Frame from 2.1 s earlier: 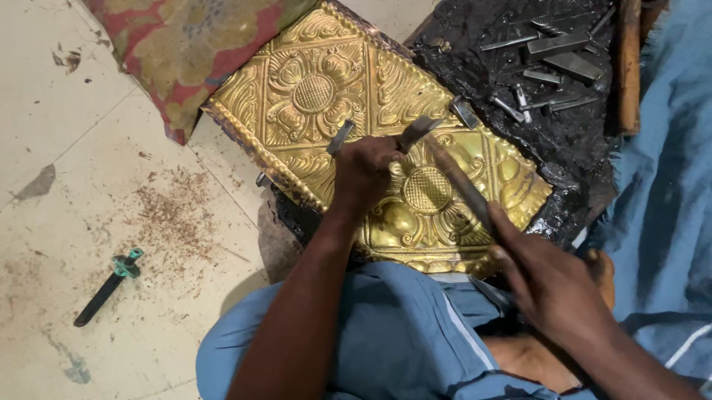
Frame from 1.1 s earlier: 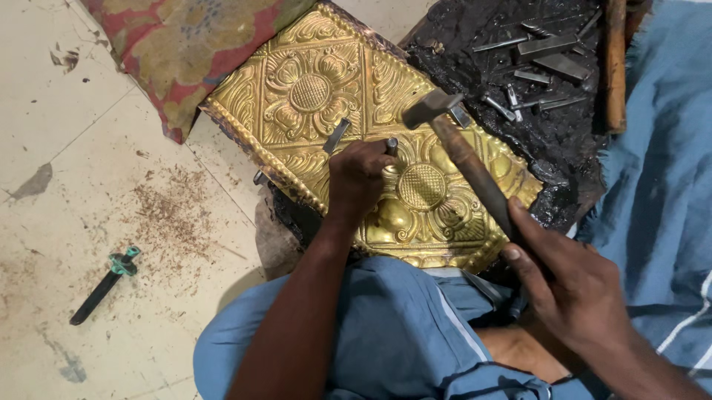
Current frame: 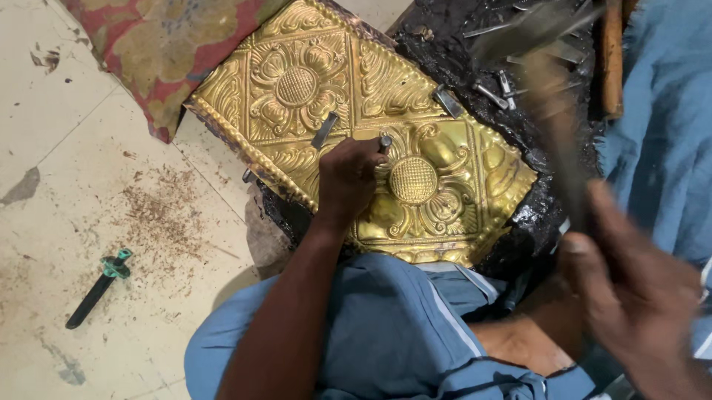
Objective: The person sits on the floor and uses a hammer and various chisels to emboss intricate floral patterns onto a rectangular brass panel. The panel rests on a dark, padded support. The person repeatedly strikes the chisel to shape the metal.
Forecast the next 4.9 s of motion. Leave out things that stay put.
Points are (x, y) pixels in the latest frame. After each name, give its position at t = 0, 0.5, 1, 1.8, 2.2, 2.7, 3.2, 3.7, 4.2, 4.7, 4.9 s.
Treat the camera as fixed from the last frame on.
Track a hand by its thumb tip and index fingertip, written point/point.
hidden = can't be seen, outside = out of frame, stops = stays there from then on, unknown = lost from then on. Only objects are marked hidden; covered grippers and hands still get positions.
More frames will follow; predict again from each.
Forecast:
cross-peen hammer with long dark handle: (565, 156) (556, 166) (515, 185) (539, 175) (633, 172) (527, 260) (521, 255) (528, 253) (532, 246) (537, 249) (538, 245)
slim steel chisel: (384, 146) (366, 123) (394, 137) (392, 136) (399, 139) (332, 105) (495, 89) (526, 68) stops
slim dark steel chisel: hidden hidden hidden hidden hidden hidden (350, 198) (350, 198) (350, 198) (348, 180) (346, 172)
left hand: (381, 152)/(378, 151) (369, 132)/(371, 137) (374, 146)/(392, 136) (378, 143)/(394, 134) (387, 149)/(398, 137) (350, 112)/(351, 108) (495, 97)/(489, 92) (328, 90)/(331, 76) (319, 154)/(312, 138) (362, 191)/(355, 183) (350, 182)/(351, 176)
right hand: (575, 246)/(599, 197) (555, 249)/(577, 203) (531, 255)/(550, 214) (548, 251)/(572, 214) (537, 257)/(542, 225) (562, 315)/(551, 278) (558, 301)/(532, 262) (559, 296)/(536, 262) (572, 289)/(551, 262) (573, 281)/(550, 260) (569, 275)/(552, 258)

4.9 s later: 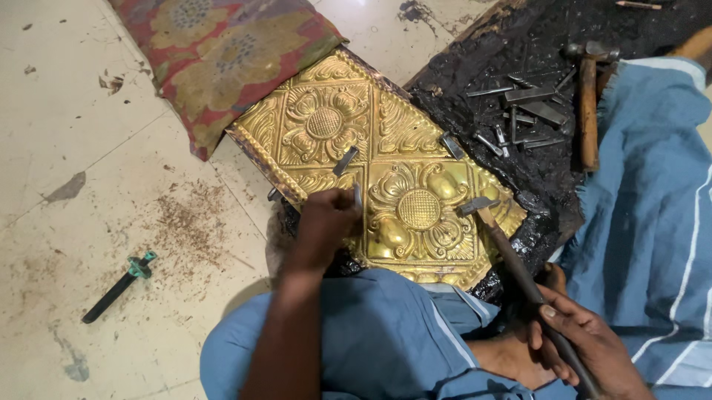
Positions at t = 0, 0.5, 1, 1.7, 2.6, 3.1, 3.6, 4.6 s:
cross-peen hammer with long dark handle: (522, 278) (532, 241) (485, 203) (521, 181) (544, 175) (564, 179) (501, 198) (586, 159)
slim dark steel chisel: (357, 198) (378, 169) (387, 172) (391, 173) (386, 175) (385, 171) stops
left hand: (360, 207)/(360, 202) (384, 178)/(381, 171) (387, 179)/(390, 171) (382, 183)/(389, 178) (378, 180)/(387, 172) (382, 173)/(388, 171) stops
right hand: (549, 305)/(533, 291) (534, 303)/(540, 260) (503, 269)/(516, 218) (511, 257)/(521, 215) (525, 281)/(534, 238) (530, 256)/(536, 224) (513, 281)/(533, 230) (529, 262)/(541, 207)

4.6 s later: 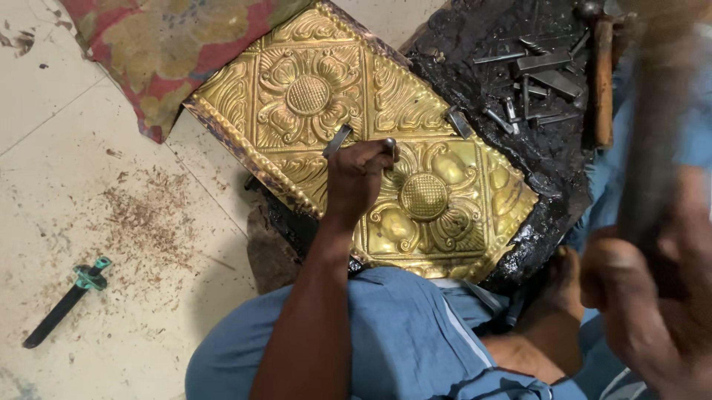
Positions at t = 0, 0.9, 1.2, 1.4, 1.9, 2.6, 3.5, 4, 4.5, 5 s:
cross-peen hammer with long dark handle: (651, 144) (676, 139) (533, 149) (518, 175) (473, 190) (563, 182) (686, 205) (557, 188) (497, 199) (612, 168)
slim dark steel chisel: (390, 148) (388, 143) (387, 137) (390, 145) (388, 143) (380, 133) (422, 143) (415, 139) stops
left hand: (384, 153)/(393, 149) (383, 152)/(392, 152) (384, 150)/(391, 150) (385, 150)/(393, 153) (385, 145)/(394, 146) (382, 137)/(382, 119) (419, 143)/(412, 138) (404, 137)/(414, 136) (402, 136)/(408, 142) (406, 148)/(407, 149)
right hand: (569, 259)/(589, 199) (596, 237)/(628, 204) (545, 247)/(567, 187) (504, 253)/(514, 196) (507, 256)/(506, 207) (561, 270)/(589, 214) (597, 274)/(652, 236) (537, 267)/(564, 216) (524, 269)/(532, 223) (546, 267)/(563, 236)

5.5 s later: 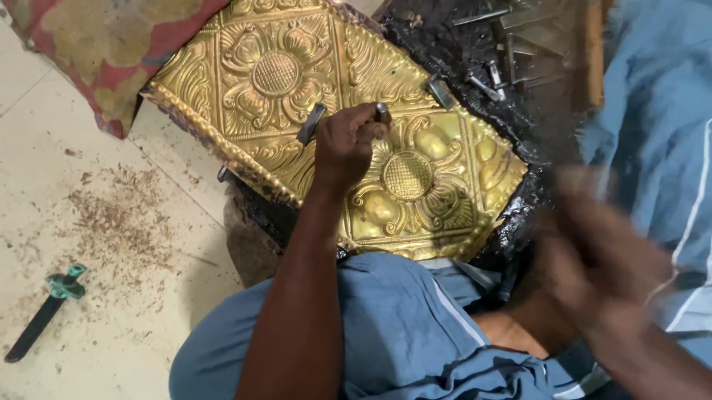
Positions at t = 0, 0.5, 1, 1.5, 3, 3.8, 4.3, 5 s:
cross-peen hammer with long dark handle: (562, 133) (477, 155) (638, 107) (458, 153) (518, 152) (488, 223) (503, 221) (521, 199)
slim dark steel chisel: (380, 112) (372, 113) (372, 110) (370, 113) (280, 93) (387, 111) (359, 116) (315, 124)
thick square steel punch: (526, 13) (526, 13) (526, 13) (526, 13) (526, 13) (526, 13) (526, 13) (541, 19)
left hand: (375, 120)/(385, 123) (369, 117)/(382, 113) (367, 127)/(375, 123) (370, 121)/(378, 121) (301, 102)/(305, 103) (396, 117)/(391, 126) (321, 144)/(322, 118) (275, 113)/(253, 83)
right hand: (528, 214)/(544, 170) (511, 225)/(512, 177) (566, 217)/(616, 160) (512, 219)/(510, 167) (541, 235)/(549, 187) (514, 271)/(508, 234) (525, 258)/(522, 229) (558, 37)/(558, 7)

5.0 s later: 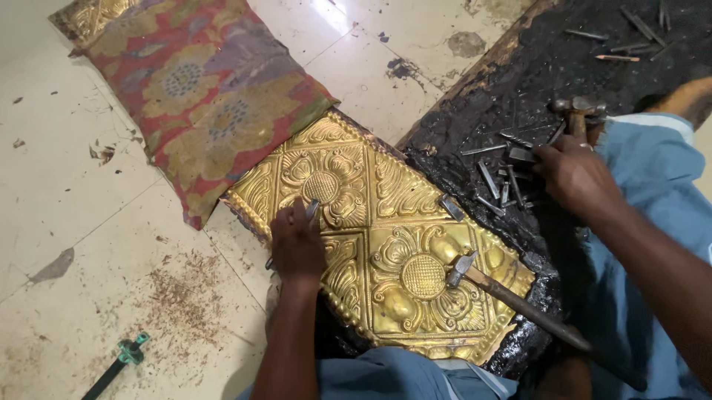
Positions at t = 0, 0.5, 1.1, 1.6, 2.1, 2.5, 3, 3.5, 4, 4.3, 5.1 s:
ball-peen hammer with brown wooden handle: (577, 124) (577, 124) (593, 127) (525, 138) (524, 131) (523, 126) hidden hidden hidden (468, 154) (412, 226)
thick square steel punch: (525, 156) (454, 266) (338, 202) (363, 204) (375, 200) (373, 198) (379, 207) (370, 211) (369, 211) (363, 207) (363, 214)
left hand: (313, 220)/(299, 198) (447, 287)/(453, 255) (349, 214)/(347, 204) (362, 212)/(367, 200) (373, 212)/(373, 197) (369, 211)/(370, 193) (368, 218)/(376, 200) (363, 218)/(374, 206) (364, 225)/(375, 208) (364, 223)/(370, 214) (364, 220)/(367, 214)
right hand: (541, 169)/(537, 148) (480, 266)/(470, 223) (582, 153)/(590, 163) (512, 230)/(511, 204) (502, 226)/(505, 212) (506, 228)/(507, 206) (509, 245)/(514, 239) (491, 264)/(482, 246) (478, 258)/(487, 256) (475, 251)/(483, 229) (438, 268)/(440, 247)

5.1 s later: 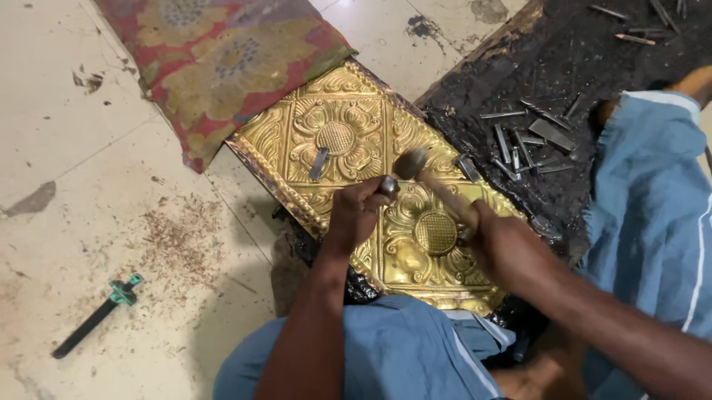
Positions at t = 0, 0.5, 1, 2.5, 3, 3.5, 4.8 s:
ball-peen hammer with brown wooden handle: (447, 197) (456, 181) (470, 173) (664, 100) (675, 114) (662, 111) (666, 141)
thick square steel punch: (388, 187) (381, 194) (381, 189) (399, 173) (403, 170) (404, 176) (387, 177)
left hand: (390, 192)/(392, 188) (380, 194)/(390, 181) (379, 192)/(385, 185) (395, 184)/(394, 169) (395, 184)/(398, 167) (401, 185)/(403, 168) (381, 185)/(388, 169)
right hand: (470, 239)/(472, 220) (481, 234)/(479, 212) (480, 223)/(483, 201) (571, 164)/(572, 167) (608, 133)/(603, 125) (572, 168)/(567, 154) (546, 200)/(553, 177)

